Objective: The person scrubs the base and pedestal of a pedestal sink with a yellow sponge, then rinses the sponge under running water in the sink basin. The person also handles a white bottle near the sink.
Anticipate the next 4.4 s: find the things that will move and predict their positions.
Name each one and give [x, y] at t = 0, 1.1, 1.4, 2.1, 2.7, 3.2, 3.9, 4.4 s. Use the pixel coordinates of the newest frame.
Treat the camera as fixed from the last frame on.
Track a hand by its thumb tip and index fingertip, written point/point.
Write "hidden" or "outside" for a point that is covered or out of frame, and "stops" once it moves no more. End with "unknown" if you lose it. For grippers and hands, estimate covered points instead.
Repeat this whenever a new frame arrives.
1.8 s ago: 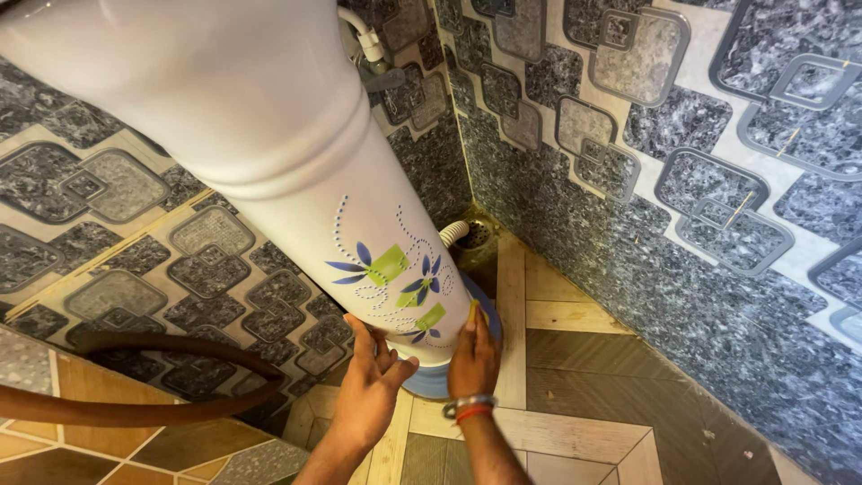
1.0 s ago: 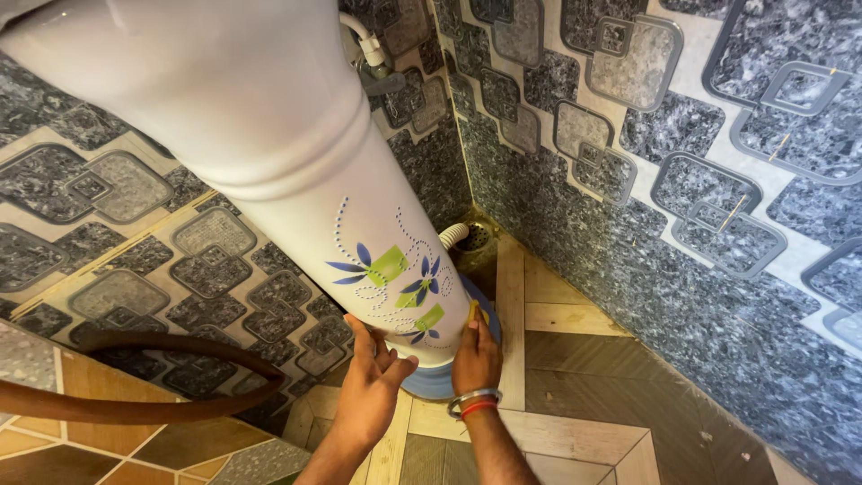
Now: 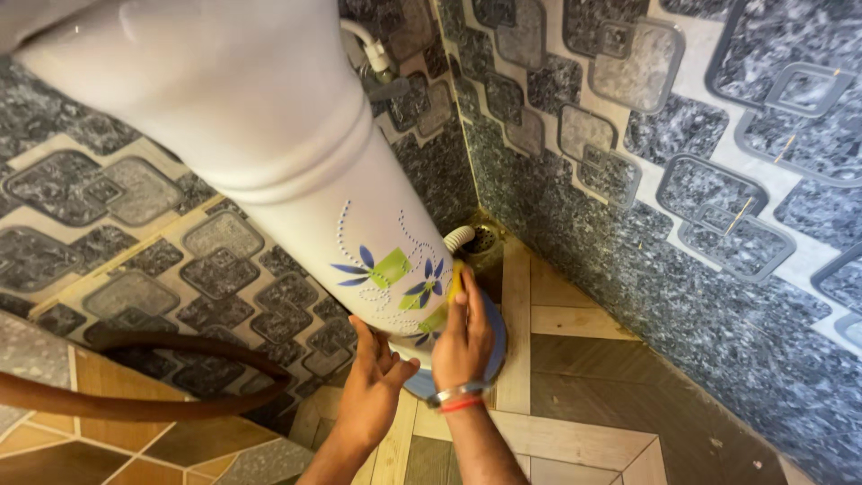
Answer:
yellow sponge: [457, 279] [450, 286] [471, 339] [468, 339] [433, 267] [459, 302] [448, 287] [448, 300]
left hand: [413, 364]/[355, 317] [409, 370]/[354, 322] [409, 366]/[355, 319] [367, 337]/[358, 321] [368, 335]/[363, 316] [383, 324]/[322, 295] [383, 329]/[319, 296] [380, 332]/[326, 299]
right hand: [462, 294]/[467, 271] [443, 313]/[461, 277] [460, 345]/[479, 320] [455, 352]/[476, 324] [424, 294]/[437, 262] [456, 315]/[464, 292] [447, 314]/[457, 285] [443, 315]/[453, 282]

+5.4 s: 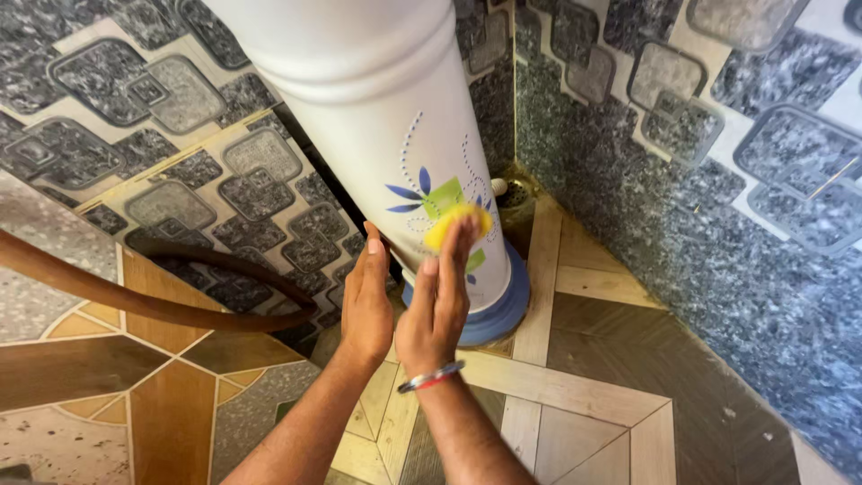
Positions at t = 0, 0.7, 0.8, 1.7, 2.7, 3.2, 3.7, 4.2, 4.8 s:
yellow sponge: [455, 226] [476, 261] [472, 227] [484, 266] [436, 245] [447, 289] [438, 230] [480, 274] [488, 256]
left hand: [376, 250]/[372, 228] [360, 249]/[369, 228] [360, 249]/[370, 229] [356, 246]/[367, 228] [353, 249]/[368, 230] [343, 247]/[363, 232] [344, 248]/[368, 233] stops
right hand: [430, 265]/[464, 226] [449, 281]/[485, 246] [446, 258]/[477, 217] [463, 281]/[494, 254] [405, 286]/[434, 241] [428, 324]/[440, 291] [406, 274]/[432, 232] [449, 284]/[499, 261] [468, 269]/[503, 241]

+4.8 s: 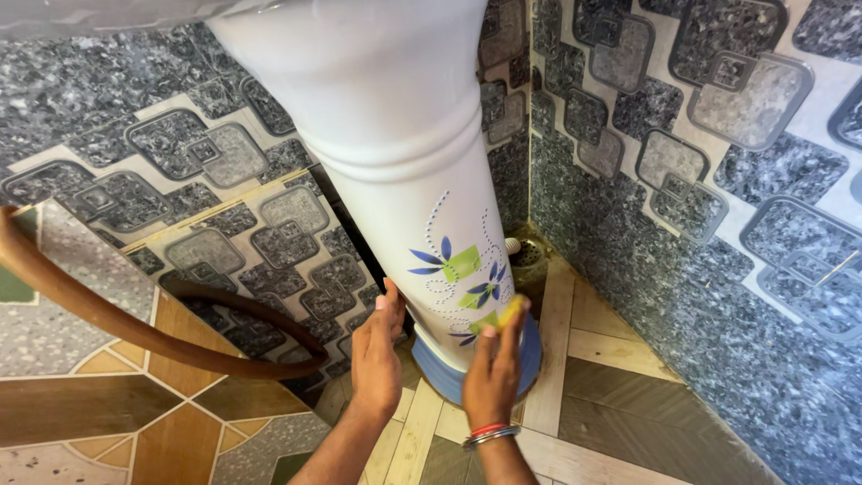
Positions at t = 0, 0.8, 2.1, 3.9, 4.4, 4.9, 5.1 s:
yellow sponge: [510, 311] [511, 284] [471, 235] hidden hidden hidden hidden
left hand: [380, 299]/[393, 281] [386, 301]/[398, 287] [410, 275]/[369, 249] unknown
right hand: [491, 323]/[525, 298] [506, 308]/[523, 275] [465, 270]/[490, 224] unknown

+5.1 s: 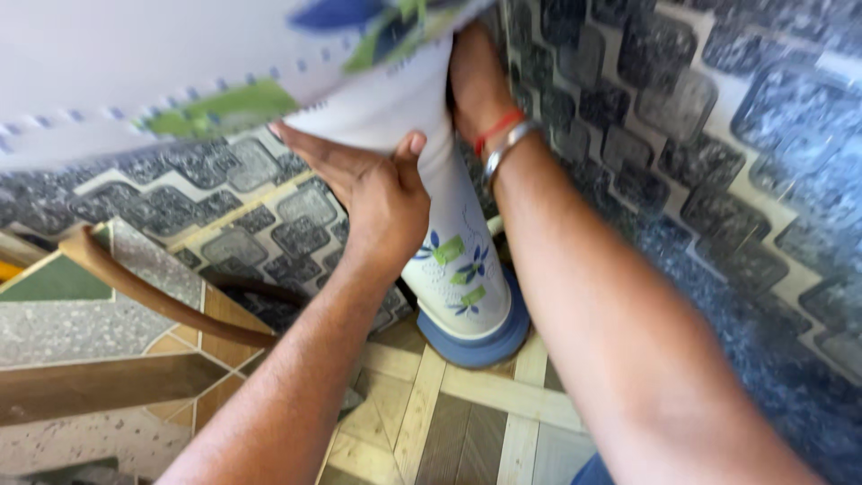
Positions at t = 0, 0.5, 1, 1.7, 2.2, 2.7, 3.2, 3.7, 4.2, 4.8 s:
yellow sponge: hidden hidden [450, 33] [444, 45] [405, 83] [391, 75] [376, 66] [347, 110] [302, 133] [255, 132]
left hand: [417, 139]/[286, 139] [409, 130]/[281, 130] [409, 121]/[281, 120] [406, 117]/[272, 115] [397, 132]/[264, 108] [380, 155]/[277, 122] [377, 170]/[300, 118] [271, 184]/[217, 121] [308, 215]/[247, 155] [313, 171]/[266, 140]
right hand: [438, 15]/[403, 13] [455, 17]/[422, 13] [457, 22]/outside [450, 70]/[439, 24] [402, 125]/[427, 54] [441, 6]/[411, 30] [335, 109]/[395, 29] [332, 198]/[349, 96] [344, 236]/[308, 161] [321, 239]/[259, 150]

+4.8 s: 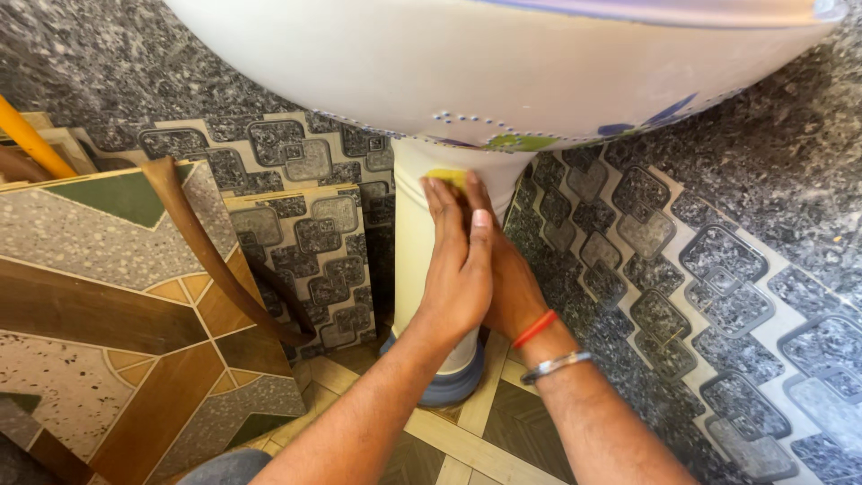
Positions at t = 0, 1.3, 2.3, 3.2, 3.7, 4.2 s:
yellow sponge: [447, 179] [473, 202] hidden [471, 192] [437, 189] [643, 232]
left hand: [482, 215]/[437, 182] [493, 216]/[440, 181] [419, 153]/[405, 140] [495, 199]/[439, 170] [458, 208]/[423, 174] [607, 250]/[642, 201]
right hand: [453, 256]/[453, 191] [463, 307]/[483, 264] [459, 311]/[494, 251] [462, 307]/[475, 264] [473, 298]/[494, 245] [630, 231]/[611, 205]

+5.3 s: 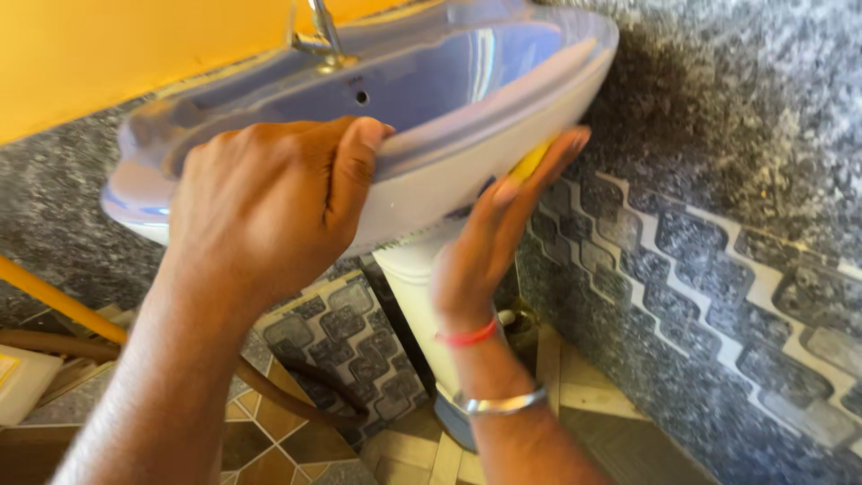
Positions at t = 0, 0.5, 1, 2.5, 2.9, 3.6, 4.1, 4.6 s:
yellow sponge: [531, 162] [464, 224] [540, 169] [499, 196] [501, 186] [459, 214] [423, 247] [398, 282]
left hand: [365, 124]/[358, 155] [364, 109]/[345, 173] [363, 291]/[247, 248] [271, 271]/[230, 251] [256, 265]/[224, 250] [259, 264]/[229, 243] [323, 264]/[343, 253] [370, 279]/[369, 259]
right hand: [507, 199]/[563, 148] [504, 232]/[520, 186] [588, 151]/[534, 121] [572, 166]/[493, 139] [581, 148]/[481, 131] [550, 169]/[459, 148] [537, 235]/[406, 189] [394, 283]/[384, 221]

